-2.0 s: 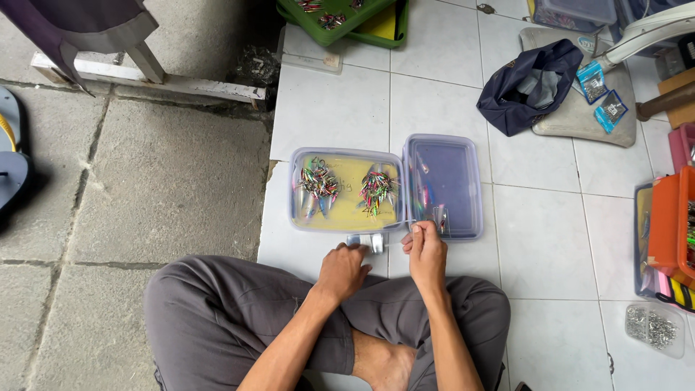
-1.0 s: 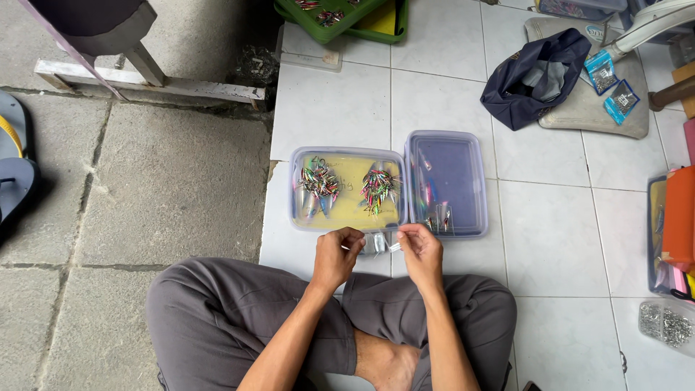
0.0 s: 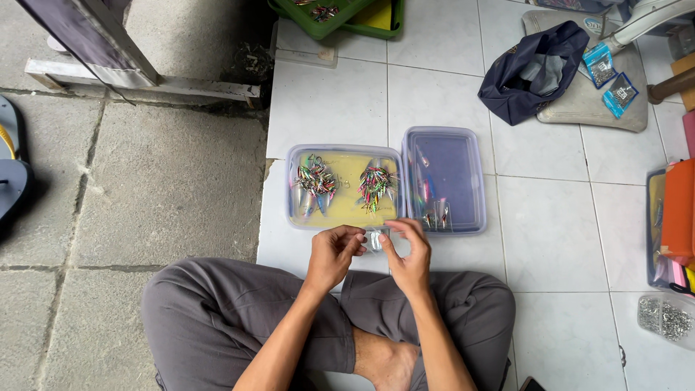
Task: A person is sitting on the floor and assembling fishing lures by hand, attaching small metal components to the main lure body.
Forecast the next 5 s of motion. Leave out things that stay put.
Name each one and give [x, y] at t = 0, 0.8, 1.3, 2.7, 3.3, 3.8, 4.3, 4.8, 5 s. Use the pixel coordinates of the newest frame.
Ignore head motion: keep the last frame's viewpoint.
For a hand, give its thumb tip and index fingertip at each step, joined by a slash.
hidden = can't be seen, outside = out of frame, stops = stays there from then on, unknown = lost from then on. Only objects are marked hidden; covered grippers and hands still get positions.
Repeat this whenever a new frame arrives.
small clear plastic bag: [372, 238] [372, 239] [373, 239] [367, 243] [362, 235] [336, 242] [342, 245] [337, 252] [329, 245]
left hand: [362, 237]/[367, 234] [366, 236]/[359, 223] [379, 247]/[380, 230] [370, 234]/[359, 215] [349, 228]/[354, 203] [326, 217]/[343, 217] [322, 213]/[342, 215] [321, 214]/[338, 229] [307, 211]/[323, 222]
right hand: [381, 233]/[387, 221] [382, 231]/[380, 228] [379, 238]/[378, 232] [377, 242]/[373, 247] [365, 246]/[377, 243] [346, 254]/[362, 252] [347, 254]/[362, 240] [343, 252]/[357, 235] [345, 255]/[355, 240]

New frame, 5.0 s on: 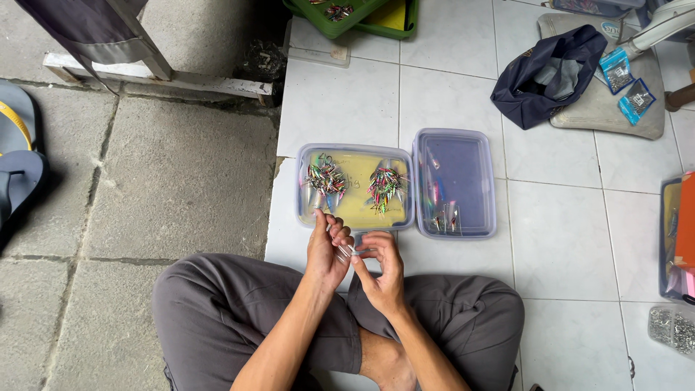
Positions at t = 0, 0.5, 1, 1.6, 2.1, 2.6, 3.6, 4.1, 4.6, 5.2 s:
small clear plastic bag: [339, 244] [339, 245] [325, 237] [333, 239] stops
green fishing lure: hidden hidden hidden hidden [395, 221] [379, 245] [353, 257] [348, 253] [345, 251] [339, 247]
left hand: [317, 210]/[333, 221] [323, 210]/[338, 224] [301, 206]/[318, 216] [312, 206]/[329, 218] [319, 208]/[335, 221] [318, 211]/[332, 221] stops
right hand: [354, 255]/[365, 241] [361, 268]/[338, 241] [391, 227]/[385, 217] [391, 213]/[394, 204] [399, 222]/[394, 214] [385, 244]/[382, 240] [358, 256]/[357, 252] [355, 255]/[356, 251] [353, 254]/[355, 250] [346, 254]/[348, 253]

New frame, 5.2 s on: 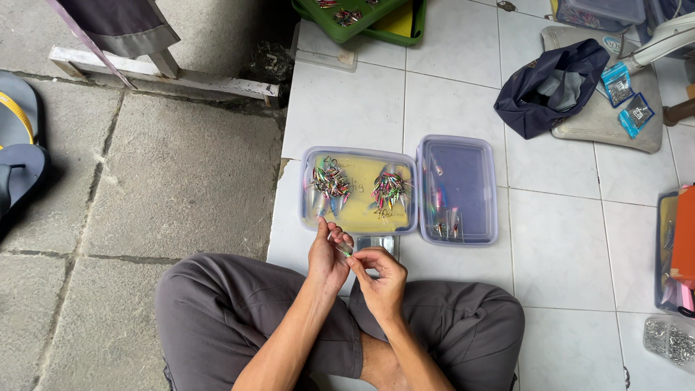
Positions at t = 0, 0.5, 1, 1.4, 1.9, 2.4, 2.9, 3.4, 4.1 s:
small clear plastic bag: [339, 245] [342, 244] [377, 236] [481, 228] [470, 228] stops
green fishing lure: [344, 251] [333, 237] [371, 231] [476, 230] [470, 233] stops
left hand: [319, 217]/[331, 227] [313, 216]/[333, 224] [330, 213]/[349, 208] [334, 217]/[352, 216] [330, 217]/[351, 218] [323, 215]/[343, 216] [334, 215]/[351, 219] [378, 238]/[392, 226] [390, 249]/[394, 221]
right hand: [351, 258]/[353, 257] [362, 255]/[360, 249] [388, 242]/[393, 232] [491, 218]/[482, 210] [477, 212]/[469, 205] [415, 233]/[417, 230] [401, 245]/[400, 241] [388, 235]/[383, 228] [403, 233]/[397, 228]

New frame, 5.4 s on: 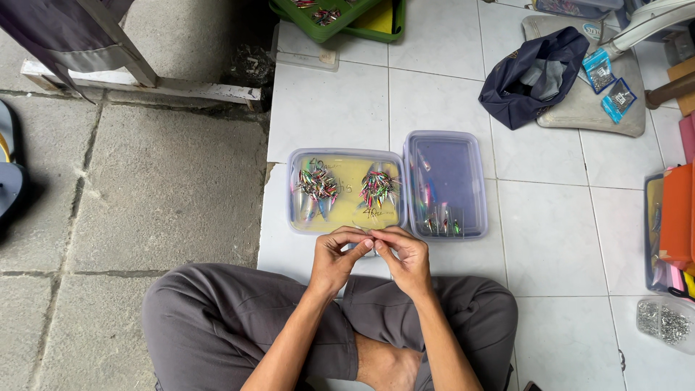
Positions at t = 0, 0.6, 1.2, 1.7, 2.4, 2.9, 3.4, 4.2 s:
small clear plastic bag: [371, 241] [370, 239] [370, 240] [367, 241] [350, 253] [330, 244] [374, 236] [378, 237]
left hand: [374, 242]/[372, 239] [369, 238]/[369, 243] [374, 238]/[370, 241] [367, 245]/[365, 251] [328, 222]/[344, 220] [319, 217]/[339, 225] [384, 252]/[376, 232] [373, 245]/[372, 250]
right hand: [375, 242]/[371, 231] [377, 241]/[372, 232] [380, 242]/[371, 232] [374, 246]/[370, 234] [347, 256]/[357, 249] [345, 259]/[362, 247] [376, 240]/[397, 236] [381, 243]/[395, 242]

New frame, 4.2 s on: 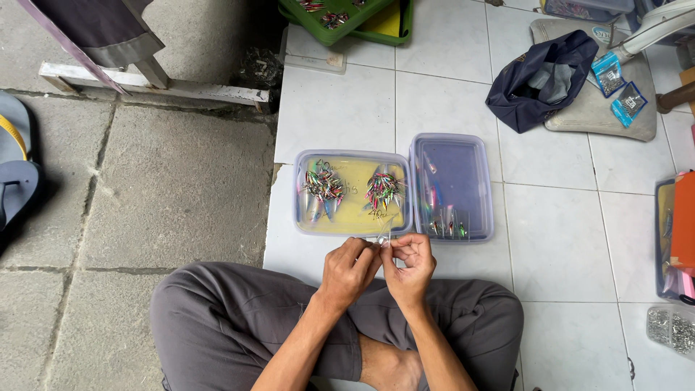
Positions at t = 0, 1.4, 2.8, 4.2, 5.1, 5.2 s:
small clear plastic bag: [383, 238] [367, 242] [357, 241] [350, 249] [328, 242] [329, 242]
left hand: [378, 246]/[377, 251] [369, 232]/[362, 230] [331, 219]/[347, 216] [346, 227]/[358, 232] [311, 215]/[325, 218] [312, 214]/[326, 218]
right hand: [386, 244]/[400, 243] [371, 245]/[379, 236] [356, 252]/[368, 237] [353, 251]/[359, 233] [379, 214]/[379, 212] [379, 211]/[379, 210]

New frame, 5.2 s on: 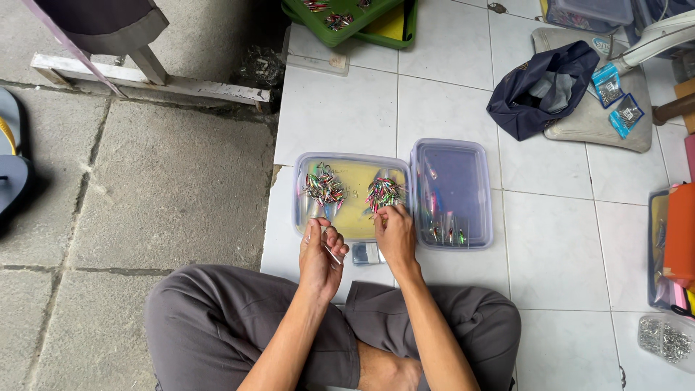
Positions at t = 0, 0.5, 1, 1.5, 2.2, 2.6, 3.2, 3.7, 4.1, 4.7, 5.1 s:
right hand: [379, 216]/[379, 216] [388, 215]/[385, 218] [392, 214]/[390, 216] [390, 228]/[389, 226] [400, 228]/[396, 220] [387, 223]/[387, 222] [390, 220]/[389, 215] [397, 219]/[397, 213] [399, 216]/[401, 211] [407, 228]/[401, 218] [400, 226]/[397, 218]

